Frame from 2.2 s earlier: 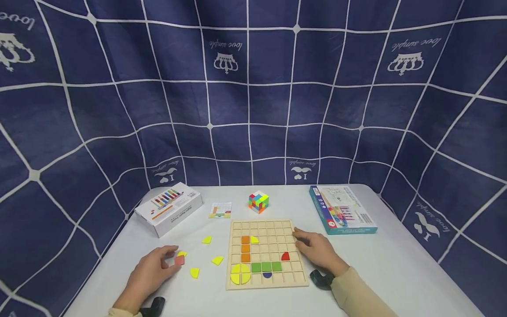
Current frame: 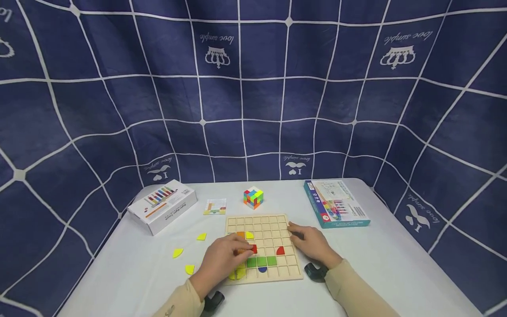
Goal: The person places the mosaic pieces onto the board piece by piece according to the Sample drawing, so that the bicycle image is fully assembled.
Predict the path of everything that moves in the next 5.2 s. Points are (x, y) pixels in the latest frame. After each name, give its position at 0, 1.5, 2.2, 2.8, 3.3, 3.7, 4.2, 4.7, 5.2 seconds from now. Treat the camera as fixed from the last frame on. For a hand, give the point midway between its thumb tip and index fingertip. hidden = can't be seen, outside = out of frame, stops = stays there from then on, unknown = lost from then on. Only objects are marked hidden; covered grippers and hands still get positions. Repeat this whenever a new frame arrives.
red square mosaic piece: (254, 249) (292, 249) stops
yellow quarter-circle mosaic piece: (177, 253) (177, 253) (177, 253) (180, 252) (182, 251) (184, 249) (186, 248) (187, 249) (189, 245)
left hand: (251, 255) (286, 257) (256, 239) (171, 254) (178, 256) (179, 255) (181, 254) (183, 255) (184, 250)

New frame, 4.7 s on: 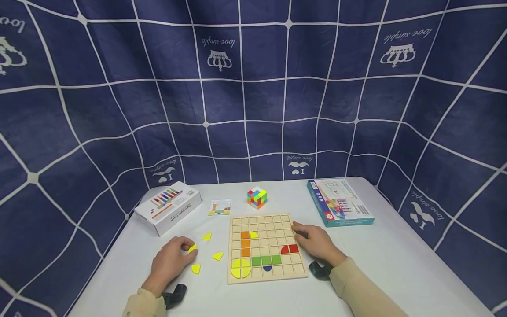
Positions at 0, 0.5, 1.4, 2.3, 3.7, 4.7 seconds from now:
yellow quarter-circle mosaic piece: (193, 248) (194, 244) (265, 257) (283, 257) hidden (287, 259)
left hand: (188, 254) (190, 250) (265, 264) (284, 264) (289, 266) (215, 260)

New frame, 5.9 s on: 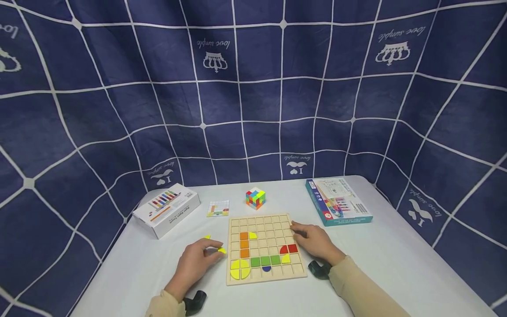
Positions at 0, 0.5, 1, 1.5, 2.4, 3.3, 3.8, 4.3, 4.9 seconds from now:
yellow quarter-circle mosaic piece: (222, 251) (264, 257) (294, 258) stops
yellow quarter-circle mosaic piece: (195, 270) (195, 270) (195, 270) (195, 270) (195, 270) (195, 270) (202, 265) (204, 264) (207, 267)
left hand: (219, 256) (263, 262) (293, 263) (296, 263) (294, 264) (193, 269) (201, 270) stops

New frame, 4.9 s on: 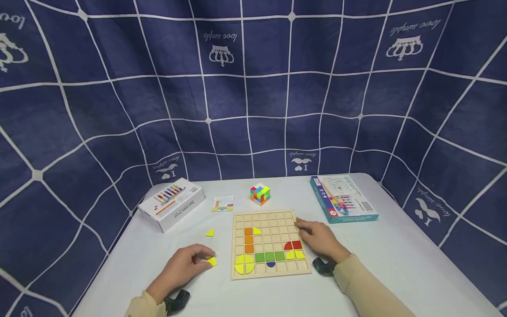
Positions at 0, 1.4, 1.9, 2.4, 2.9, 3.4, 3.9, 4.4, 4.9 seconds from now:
yellow quarter-circle mosaic piece: (212, 262) (214, 259) (214, 261) (258, 274) (290, 269) (295, 269) (294, 266) stops
left hand: (208, 265) (213, 266) (214, 267) (259, 281) (294, 280) (293, 276) (292, 271) (232, 226) (210, 234)

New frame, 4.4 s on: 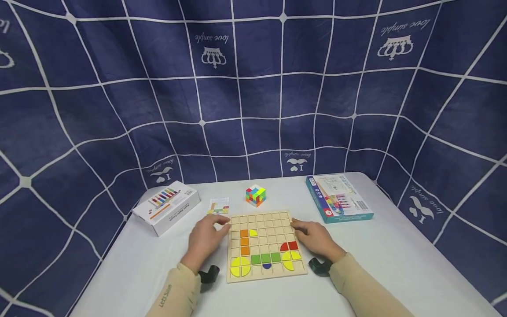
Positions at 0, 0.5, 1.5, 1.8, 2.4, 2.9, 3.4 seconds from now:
yellow quarter-circle mosaic piece: (206, 235) (206, 234) (216, 235) (217, 234) (224, 229) (290, 266) (300, 266)
left hand: (227, 228) (205, 237) (213, 236) (212, 238) (221, 235) (289, 272) (300, 278)

